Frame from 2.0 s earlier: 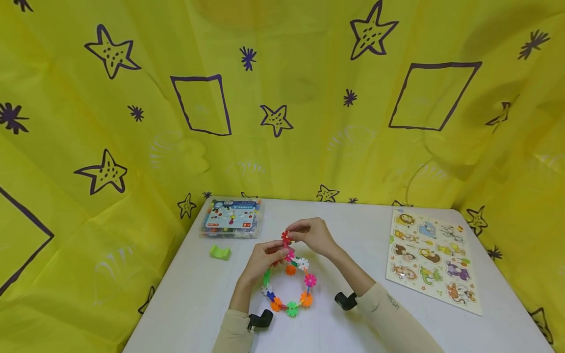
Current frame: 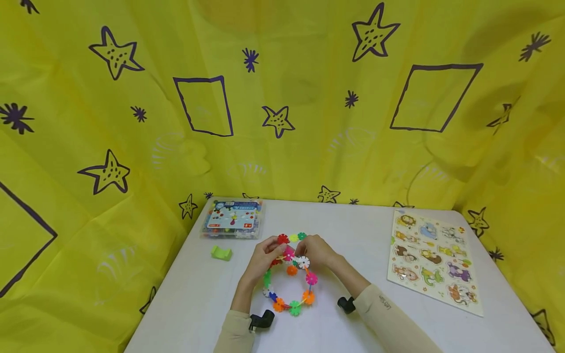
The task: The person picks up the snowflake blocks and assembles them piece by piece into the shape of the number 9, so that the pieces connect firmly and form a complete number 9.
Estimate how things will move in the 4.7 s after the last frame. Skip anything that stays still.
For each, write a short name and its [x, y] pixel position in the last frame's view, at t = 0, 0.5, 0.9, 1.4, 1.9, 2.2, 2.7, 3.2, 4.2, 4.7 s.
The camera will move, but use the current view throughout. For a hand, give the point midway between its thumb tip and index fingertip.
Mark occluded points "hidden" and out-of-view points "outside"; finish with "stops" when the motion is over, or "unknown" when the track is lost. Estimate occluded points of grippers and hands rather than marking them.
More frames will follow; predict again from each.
light green snowflake block: hidden [299, 241] [295, 235] [294, 235] [290, 235] stops
teal green snowflake block: [302, 236] hidden hidden hidden hidden hidden hidden [302, 236] [297, 225] [292, 227]
right hand: [302, 257] [302, 240] [299, 229] [297, 230] [293, 230] [294, 232] [294, 233] [307, 232] [304, 224] [298, 225]

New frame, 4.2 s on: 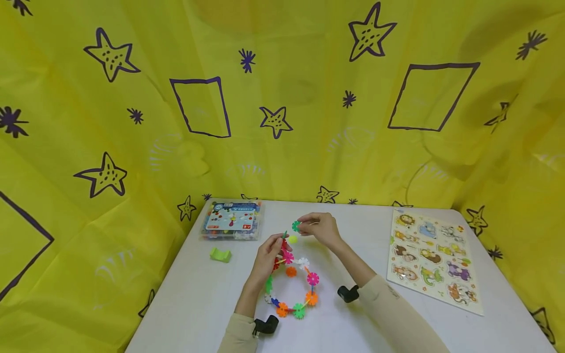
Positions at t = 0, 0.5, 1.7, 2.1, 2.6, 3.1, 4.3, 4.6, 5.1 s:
teal green snowflake block: [296, 226] [291, 228] [286, 232] stops
right hand: [303, 225] [296, 225] [292, 230] [292, 225] [298, 240] [300, 233] [299, 230] [298, 230] [296, 234]

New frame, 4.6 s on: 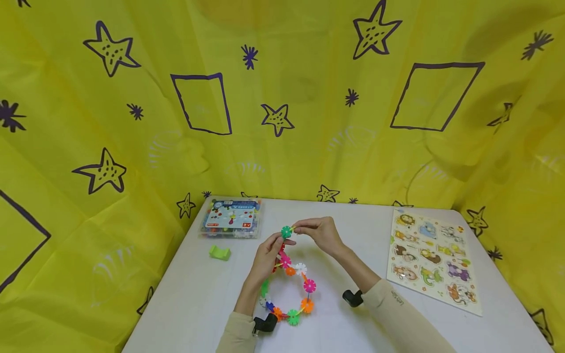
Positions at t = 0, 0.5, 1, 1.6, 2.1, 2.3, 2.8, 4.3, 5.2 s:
orange snowflake block: [290, 271] [290, 271] [290, 271] [290, 271] [290, 271] [290, 271] [290, 271] [291, 272] [300, 231]
left hand: [290, 238] [288, 237] [284, 237] [282, 235] stops
right hand: [299, 229] [297, 233] [294, 258] [296, 253] [303, 224] [303, 224] [303, 223] [299, 267] [303, 234]

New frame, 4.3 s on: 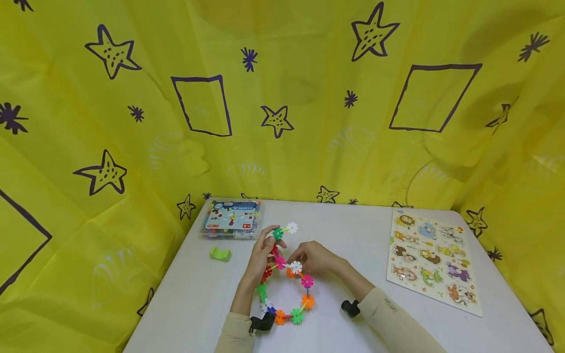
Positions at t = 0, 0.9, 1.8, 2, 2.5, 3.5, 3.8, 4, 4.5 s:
multicolored snowflake block ring: [285, 290] [286, 293] [292, 297] [293, 297] [295, 300] stops
red snowflake block: [275, 252] [274, 254] [278, 256] [279, 257] [282, 259] [284, 261] [284, 262] [284, 262] hidden
orange snowflake block: [291, 273] [299, 232] [300, 233] [301, 234] [303, 233] [301, 235] [301, 235] [301, 235] [305, 235]
left hand: [280, 232] [281, 232] [287, 234] [289, 235] [291, 237] [292, 234] [293, 235] [293, 235] [288, 242]
right hand: [299, 268] [303, 235] [303, 236] [304, 237] [305, 236] [304, 236] [304, 237] [303, 237] [307, 239]

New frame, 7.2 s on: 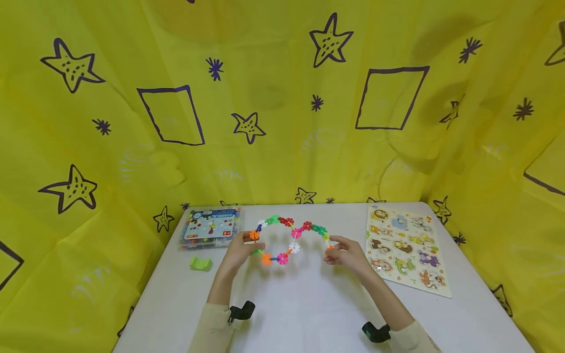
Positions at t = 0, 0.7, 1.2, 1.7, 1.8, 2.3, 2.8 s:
multicolored snowflake block ring: [275, 240] [278, 234] [284, 227] [289, 224] [292, 223] [300, 224] [297, 226]
red snowflake block: [307, 226] [309, 235] [314, 236] [313, 241] [314, 242] [314, 248] [307, 248]
light green snowflake block: [313, 227] [316, 239] [320, 242] [317, 247] [318, 249] [316, 255] [307, 255]
teal green snowflake block: [321, 230] [323, 244] [325, 248] [321, 253] [322, 255] [317, 261] [307, 261]
yellow snowflake block: [327, 236] [327, 251] [328, 256] [322, 260] [323, 262] [314, 268] [300, 267]
white snowflake block: [328, 243] [329, 256] [328, 264] [322, 268] [322, 270] [310, 274] [294, 273]
orange snowflake block: [331, 248] [328, 261] [328, 269] [321, 272] [318, 272] [302, 273] [287, 273]
left hand: [262, 239] [265, 218] [274, 219] [275, 214] [279, 214] [289, 214] [287, 213]
right hand: [332, 245] [329, 256] [327, 263] [321, 267] [321, 269] [311, 275] [305, 270]

